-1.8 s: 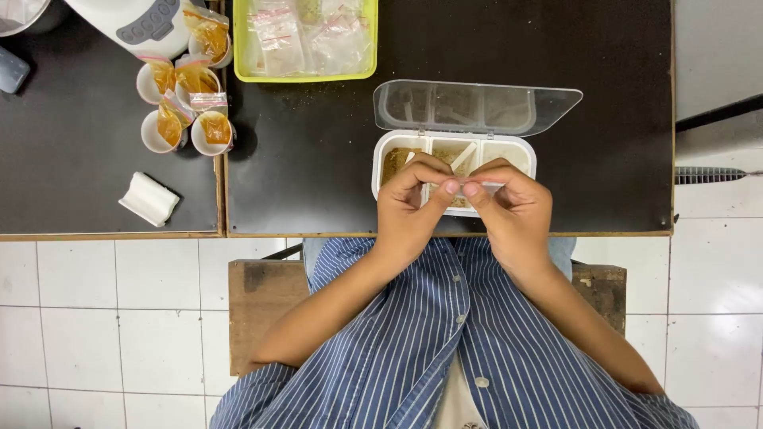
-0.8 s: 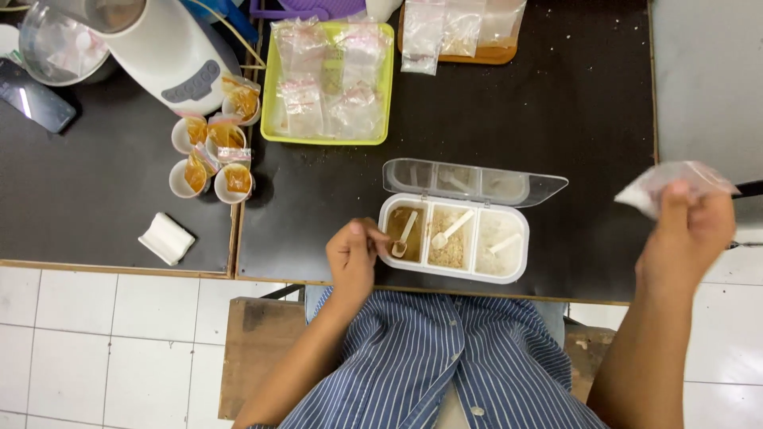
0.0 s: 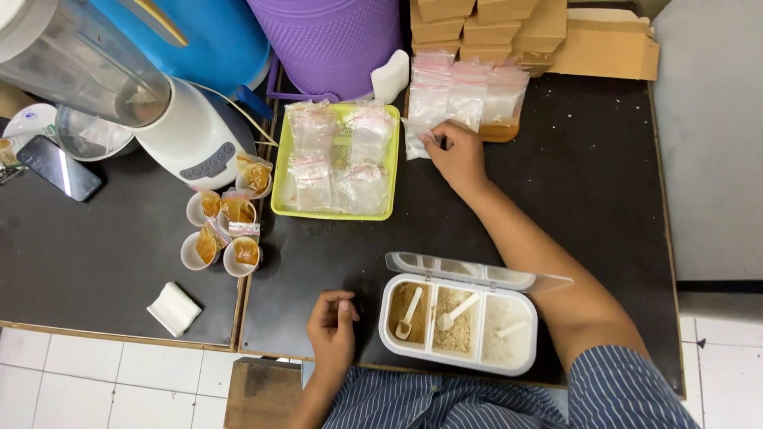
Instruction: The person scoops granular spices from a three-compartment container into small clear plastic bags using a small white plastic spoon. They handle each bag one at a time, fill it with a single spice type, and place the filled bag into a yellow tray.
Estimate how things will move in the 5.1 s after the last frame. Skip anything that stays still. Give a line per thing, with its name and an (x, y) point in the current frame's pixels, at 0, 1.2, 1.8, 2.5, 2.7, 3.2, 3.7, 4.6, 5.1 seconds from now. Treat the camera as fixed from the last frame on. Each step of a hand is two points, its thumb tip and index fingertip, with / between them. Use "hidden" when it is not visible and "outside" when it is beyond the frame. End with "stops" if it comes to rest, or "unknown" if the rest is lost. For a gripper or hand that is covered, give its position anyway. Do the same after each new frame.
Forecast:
white three-compartment spice container with clear lid: (458, 323) (458, 323) (458, 323) (458, 323) (458, 323) (461, 314) (462, 293) stops
left hand: (344, 301)/(352, 299) (361, 288)/(358, 295) (332, 288)/(355, 293) (340, 290)/(354, 282) (372, 317)/(359, 285) (428, 368)/(403, 302) (342, 192)/(339, 177) (335, 188)/(344, 188) (339, 199)/(343, 197)
right hand: (424, 136)/(434, 147) (417, 140)/(425, 146) (423, 140)/(434, 150) (514, 231)/(524, 200) (536, 263)/(542, 227) (547, 254)/(551, 257) (547, 257)/(550, 256) (558, 254)/(561, 249) (558, 258)/(559, 256)

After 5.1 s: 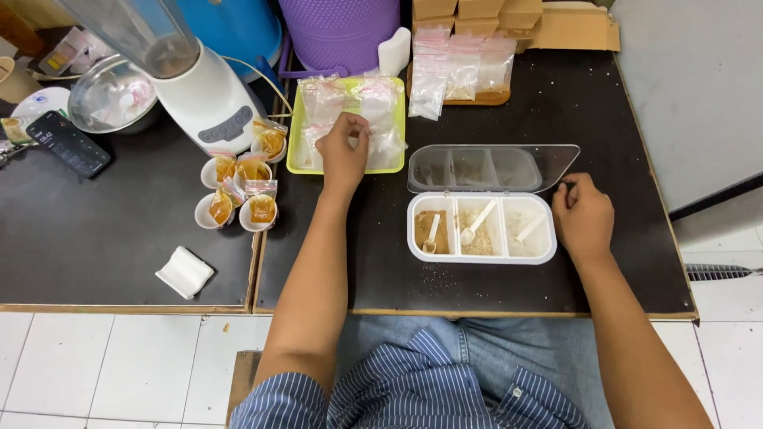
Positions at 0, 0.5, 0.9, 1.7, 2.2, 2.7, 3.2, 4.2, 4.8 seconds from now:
white three-compartment spice container with clear lid: (480, 226) (480, 226) (480, 226) (480, 226) (480, 226) (480, 226) (480, 226) (486, 204) (476, 173)
small clear zip bag with red seal: hidden hidden hidden hidden (385, 143) (395, 130) (407, 128) (392, 117) (435, 141)
left hand: (362, 133)/(367, 128) (375, 124)/(372, 129) (367, 127)/(369, 134) (370, 128)/(368, 138) (376, 120)/(377, 127) (382, 114)/(386, 121) (388, 115)/(390, 121) (374, 112)/(371, 119) (435, 140)/(428, 148)
right hand: (565, 188)/(566, 185) (566, 188)/(566, 185) (565, 189)/(565, 185) (568, 189)/(565, 190) (565, 187)/(564, 187) (594, 160)/(589, 153) (535, 112)/(535, 105) (516, 152)/(507, 147) (583, 91)/(583, 96)

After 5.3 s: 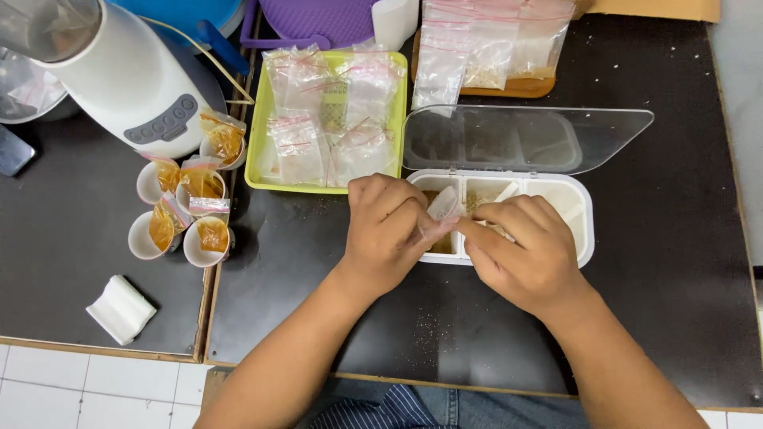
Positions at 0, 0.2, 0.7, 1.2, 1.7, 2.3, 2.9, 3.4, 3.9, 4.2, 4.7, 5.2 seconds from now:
small clear zip bag with red seal: (441, 214) (442, 234) (448, 275) (446, 276) (485, 191) (438, 240) (415, 218) (430, 225) (439, 222) (451, 216) (443, 213) (442, 203)
small white plastic spoon: (504, 194) (504, 194) (504, 194) (504, 194) (504, 194) (504, 194) (504, 194) (504, 194) (504, 194) (492, 231) (489, 217) (492, 239)
left hand: (458, 212)/(429, 226) (460, 227)/(430, 243) (457, 290)/(454, 255) (417, 237)/(428, 256) (440, 213)/(443, 212) (462, 281)/(467, 206) (440, 233)/(438, 187) (458, 244)/(454, 198) (462, 241)/(461, 202) (474, 232)/(480, 191) (466, 231)/(463, 190) (463, 221)/(457, 185)
right hand: (474, 215)/(457, 226) (465, 217)/(451, 221) (464, 249)/(459, 255) (491, 257)/(480, 263) (513, 193)/(514, 204) (476, 239)/(474, 244) (517, 197)/(519, 196) (561, 172)/(510, 187) (524, 170)/(539, 194) (512, 208)/(502, 203) (517, 208)/(530, 217) (528, 243)/(531, 246)

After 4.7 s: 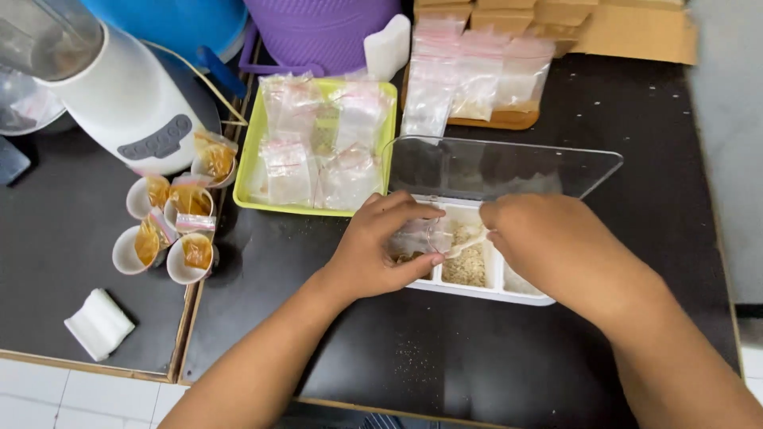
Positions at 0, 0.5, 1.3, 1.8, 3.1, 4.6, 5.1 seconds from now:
small white plastic spoon: (466, 244) (469, 266) (468, 254) hidden (464, 268) (510, 234) (513, 233)
left hand: (443, 257)/(441, 217) (440, 248)/(436, 211) (438, 247)/(435, 214) (438, 246)/(435, 215) (446, 269)/(447, 228) stops
right hand: (496, 236)/(509, 245) (506, 271)/(509, 275) (510, 250)/(482, 253) (527, 236)/(522, 251) (488, 264)/(482, 260) (549, 217)/(555, 210) (554, 217)/(559, 209)

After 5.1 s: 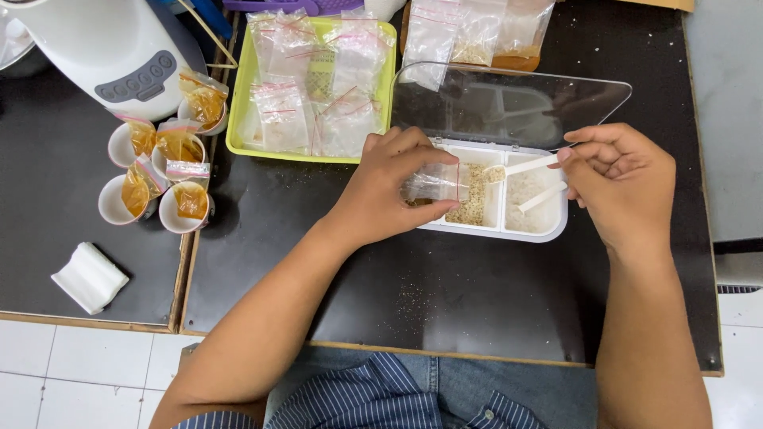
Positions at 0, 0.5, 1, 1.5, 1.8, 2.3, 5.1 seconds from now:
small clear zip bag with red seal: (436, 182) (435, 184) (437, 184) (436, 184) (437, 183) (437, 182) (447, 155)
left hand: (457, 208)/(455, 166) (456, 208)/(455, 166) (458, 210)/(455, 165) (457, 207)/(455, 166) (458, 208)/(454, 166) (457, 208)/(454, 164) (488, 178)/(478, 128)
right hand: (562, 152)/(568, 143) (563, 151)/(569, 142) (564, 151)/(572, 140) (563, 151)/(572, 140) (558, 155)/(565, 145) (559, 155)/(567, 144) (507, 179)/(503, 173)

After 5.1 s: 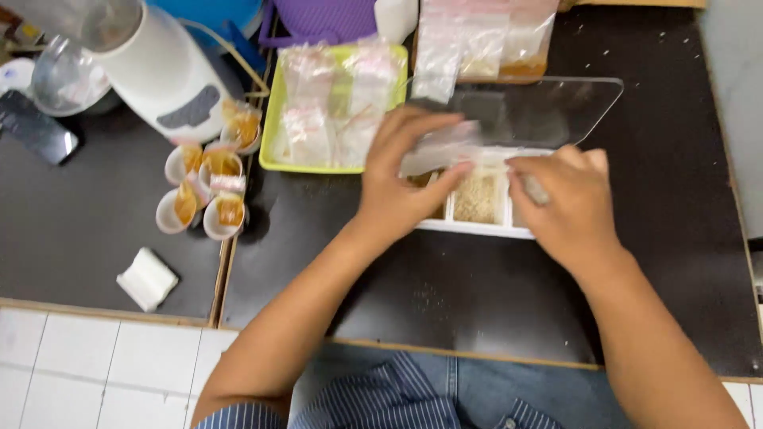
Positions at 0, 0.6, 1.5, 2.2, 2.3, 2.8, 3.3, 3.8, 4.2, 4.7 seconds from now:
small clear zip bag with red seal: (439, 148) (436, 172) (439, 178) (446, 187) (445, 188) (451, 195) (446, 196) (443, 200) (442, 201) (436, 195)
small white plastic spoon: hidden (490, 184) (522, 163) (469, 184) (463, 187) (465, 183) (470, 182) (469, 187) (468, 188) (481, 185)
left hand: (477, 167)/(463, 122) (458, 185)/(451, 149) (463, 198)/(452, 159) (464, 207)/(458, 163) (463, 207)/(456, 164) (466, 216)/(464, 168) (467, 224)/(467, 174) (463, 234)/(467, 183) (464, 236)/(467, 186) (460, 220)/(460, 184)
right hand: (513, 177)/(508, 170) (515, 182)/(516, 162) (556, 151)/(564, 137) (504, 188)/(505, 183) (500, 186)/(497, 185) (501, 185)/(499, 182) (503, 182)/(504, 182) (503, 181)/(504, 182) (499, 184)/(501, 184) (513, 177)/(515, 177)

